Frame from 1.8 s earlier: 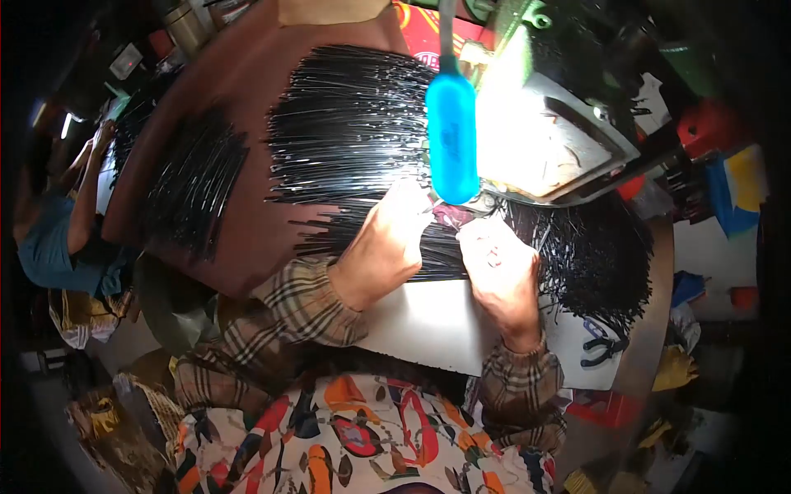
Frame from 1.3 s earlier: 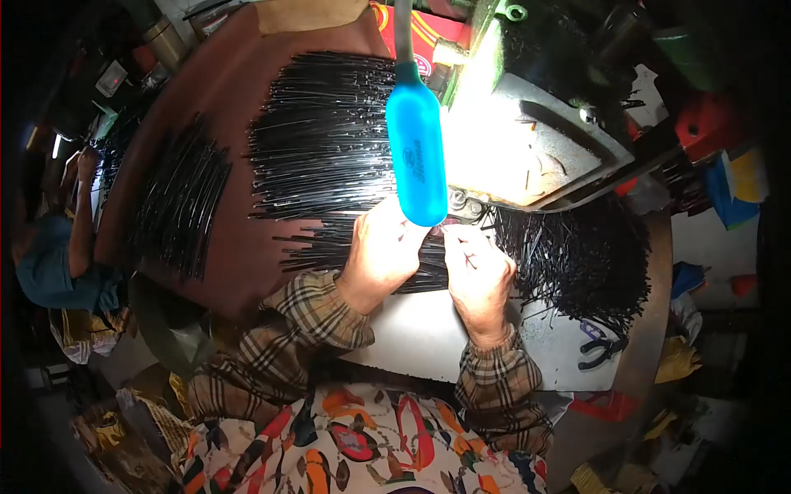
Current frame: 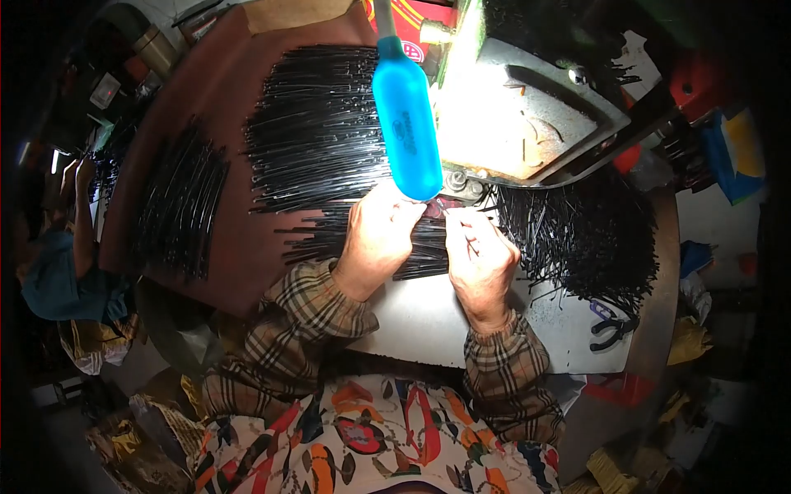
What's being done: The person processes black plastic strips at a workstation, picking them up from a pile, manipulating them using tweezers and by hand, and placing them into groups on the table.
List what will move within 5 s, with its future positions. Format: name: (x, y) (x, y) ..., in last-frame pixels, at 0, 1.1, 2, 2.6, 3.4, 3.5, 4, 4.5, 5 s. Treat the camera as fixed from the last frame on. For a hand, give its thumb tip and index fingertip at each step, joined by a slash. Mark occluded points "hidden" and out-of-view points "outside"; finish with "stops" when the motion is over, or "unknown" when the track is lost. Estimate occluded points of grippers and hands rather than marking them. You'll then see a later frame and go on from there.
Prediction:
short black strip: (423, 205) (438, 189) (438, 190) (445, 188) (452, 182) (452, 181) (460, 216) (465, 241) (461, 253)
left hand: (420, 205)/(421, 196) (439, 185)/(449, 172) (434, 201)/(452, 180) (426, 195)/(443, 177) (430, 196)/(448, 178) (430, 194)/(449, 175) (430, 209)/(429, 209) (413, 231)/(409, 231) (352, 173)/(359, 172)
right hand: (455, 222)/(456, 215) (470, 194)/(468, 188) (473, 195)/(472, 188) (471, 196)/(469, 191) (472, 196)/(470, 191) (474, 195)/(472, 188) (461, 250)/(479, 208) (463, 239)/(460, 236) (459, 239)/(453, 238)

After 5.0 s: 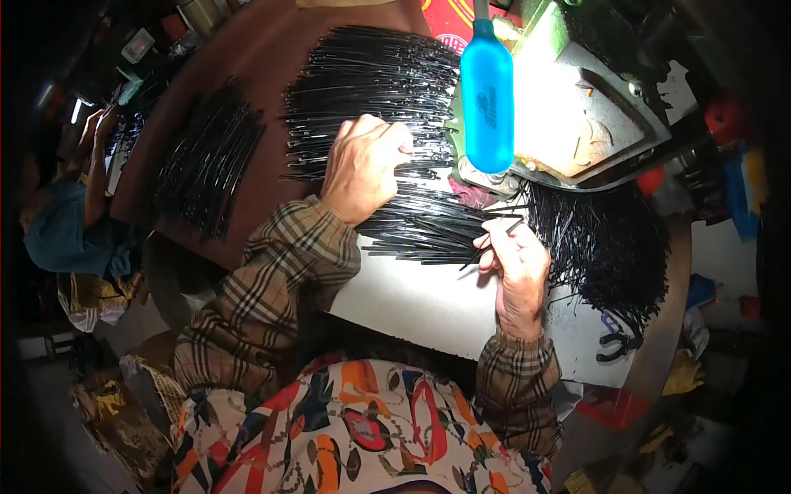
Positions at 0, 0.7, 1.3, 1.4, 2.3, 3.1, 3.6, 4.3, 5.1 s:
short black strip: (494, 243) (505, 211) (505, 212) (506, 211) (512, 198) (511, 196) (522, 197) (534, 204) (538, 190)
long black strip: (402, 148) (456, 195) (457, 202) (459, 202) hidden hidden (463, 194) (467, 192) (471, 174)
left hand: (397, 149)/(405, 148) (477, 195)/(485, 191) (476, 202)/(483, 184) (478, 202)/(485, 184) (469, 204)/(490, 181) (482, 198)/(496, 189) (450, 200)/(451, 204) (473, 189)/(478, 188) (482, 162)/(483, 159)
right hand: (494, 228)/(488, 228) (495, 207)/(487, 198) (495, 204)/(491, 196) (494, 204)/(490, 196) (506, 193)/(500, 204) (505, 192)/(496, 201) (522, 193)/(511, 192) (529, 192)/(524, 195) (535, 184)/(533, 178)

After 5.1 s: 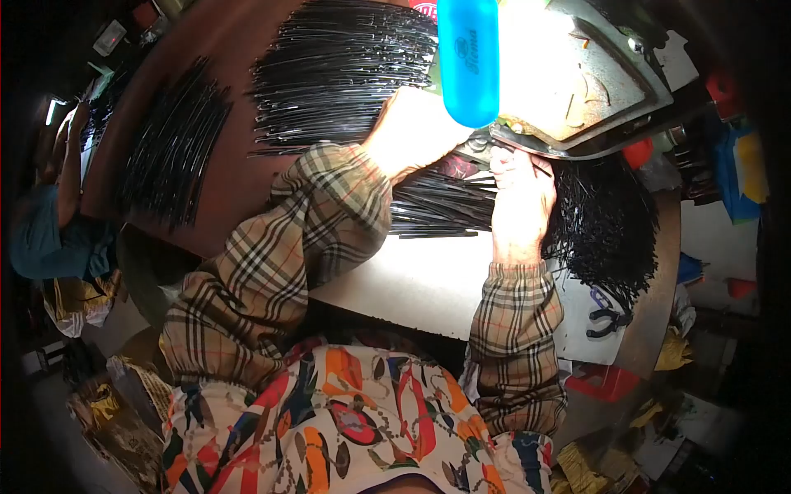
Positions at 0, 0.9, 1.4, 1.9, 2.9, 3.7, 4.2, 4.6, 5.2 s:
short black strip: (524, 159) (524, 158) (495, 185) (446, 228) (457, 200) hidden hidden (476, 222) hidden
long black strip: (451, 142) (436, 139) (456, 138) (469, 263) (444, 245) (441, 240) (422, 225) (424, 259) (449, 262)
long thin black wire rod: hidden hidden hidden hidden hidden (566, 228) (474, 245) (531, 251) (459, 267)
left hand: (463, 129)/(464, 126) (472, 125)/(457, 139) (469, 124)/(466, 117) (438, 203)/(452, 212) (469, 196)/(469, 179) (489, 200)/(485, 179) (467, 180)/(470, 160) (475, 230)/(480, 223) (491, 250)/(500, 233)
right hand: (521, 152)/(519, 147) (521, 151)/(522, 146) (528, 152)/(527, 148) (534, 292)/(541, 289) (595, 287)/(602, 281) (548, 240)/(554, 221) (484, 170)/(478, 162) (567, 283)/(578, 277) (509, 201)/(487, 192)

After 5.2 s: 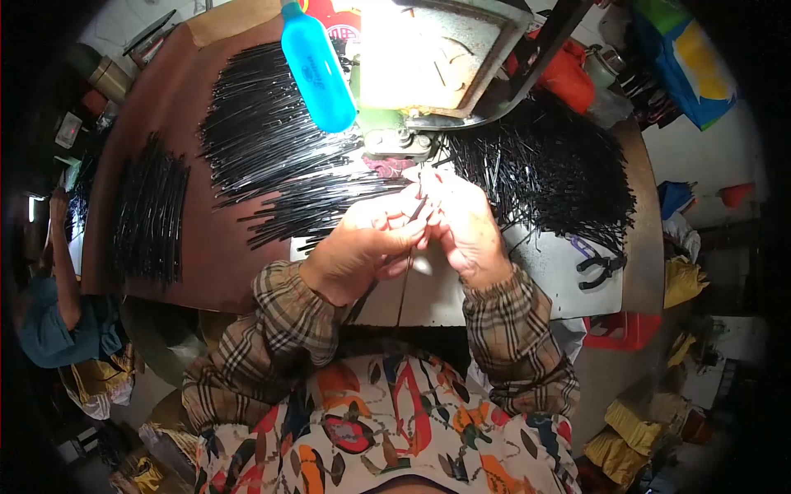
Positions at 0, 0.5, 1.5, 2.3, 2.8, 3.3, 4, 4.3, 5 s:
long black strip: (389, 253) (359, 200) (370, 203) (376, 178) (367, 213) (356, 217) (369, 204) stops
long thin black wire rod: (409, 257) (400, 245) (395, 241) (403, 234) (410, 237) (415, 238) (381, 228) (388, 228) (390, 227)
left hand: (422, 231)/(434, 213) (387, 174)/(390, 161) (395, 173)/(397, 159) (398, 154)/(399, 150) (386, 165)/(394, 156) (371, 203)/(374, 209) (382, 198)/(386, 194) (380, 188)/(388, 184) (388, 194)/(395, 181)
right hand: (437, 182)/(416, 180) (410, 170)/(398, 163) (404, 164)/(398, 165) (414, 148)/(399, 151) (415, 138)/(402, 149) (419, 149)/(398, 143) (411, 150)/(402, 154) (413, 146)/(398, 147) (416, 151)/(400, 157)

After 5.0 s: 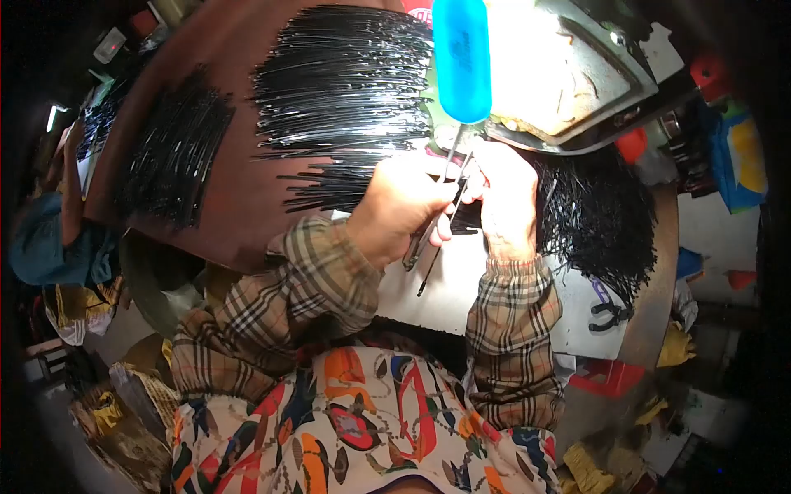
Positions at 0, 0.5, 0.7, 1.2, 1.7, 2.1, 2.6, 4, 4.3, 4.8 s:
short black strip: hidden hidden hidden (440, 241) (427, 240) (430, 246) hidden (444, 239) (461, 260) (467, 263)
left hand: (460, 195)/(467, 184) (251, 171)/(244, 133) (191, 161)/(191, 129) (217, 168)/(204, 137) (397, 266)/(408, 247) (409, 264)/(402, 254) (427, 287)/(430, 231) (421, 250)/(432, 236) (433, 261)/(454, 253) (445, 262)/(462, 257)
right hand: (491, 159)/(473, 160) (470, 161)/(453, 158) (452, 170)/(449, 166) (439, 245)/(447, 236) (446, 244)/(448, 235) (439, 251)/(444, 239) (499, 258)/(500, 242) (485, 255)/(486, 243) (487, 270)/(490, 260) (546, 290)/(553, 281)

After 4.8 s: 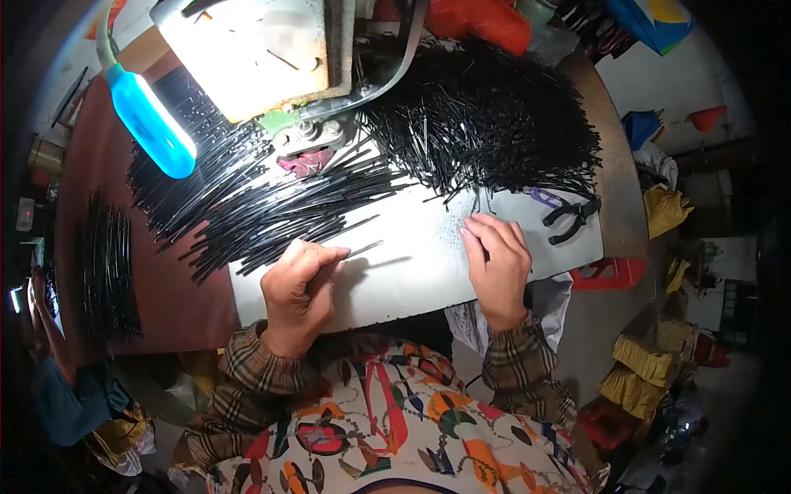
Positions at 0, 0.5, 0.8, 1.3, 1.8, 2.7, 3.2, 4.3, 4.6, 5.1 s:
short black strip: (352, 253) (349, 256) (342, 248) (281, 181) (282, 179) (276, 152) (280, 147) (317, 195) (308, 219) (291, 271)
small black wire hook: (473, 206) (457, 219) (454, 212) (305, 174) (309, 165) (310, 136) (312, 135) hidden hidden hidden
left hand: (332, 263)/(342, 251) (331, 266)/(337, 255) (325, 257)/(331, 251) (277, 190)/(287, 179) (276, 194)/(282, 175) (267, 154)/(274, 128) (262, 167)/(277, 140) (281, 188)/(283, 180) (296, 212)/(293, 212) (292, 234)/(278, 232)
right hand: (467, 232)/(471, 220) (468, 234)/(478, 231) (465, 223)/(474, 218) (322, 187)/(315, 180) (324, 173)/(321, 165) (324, 139)/(319, 134) (324, 140)/(322, 135) (317, 218)/(320, 180) (332, 196)/(328, 176) (272, 260)/(258, 226)

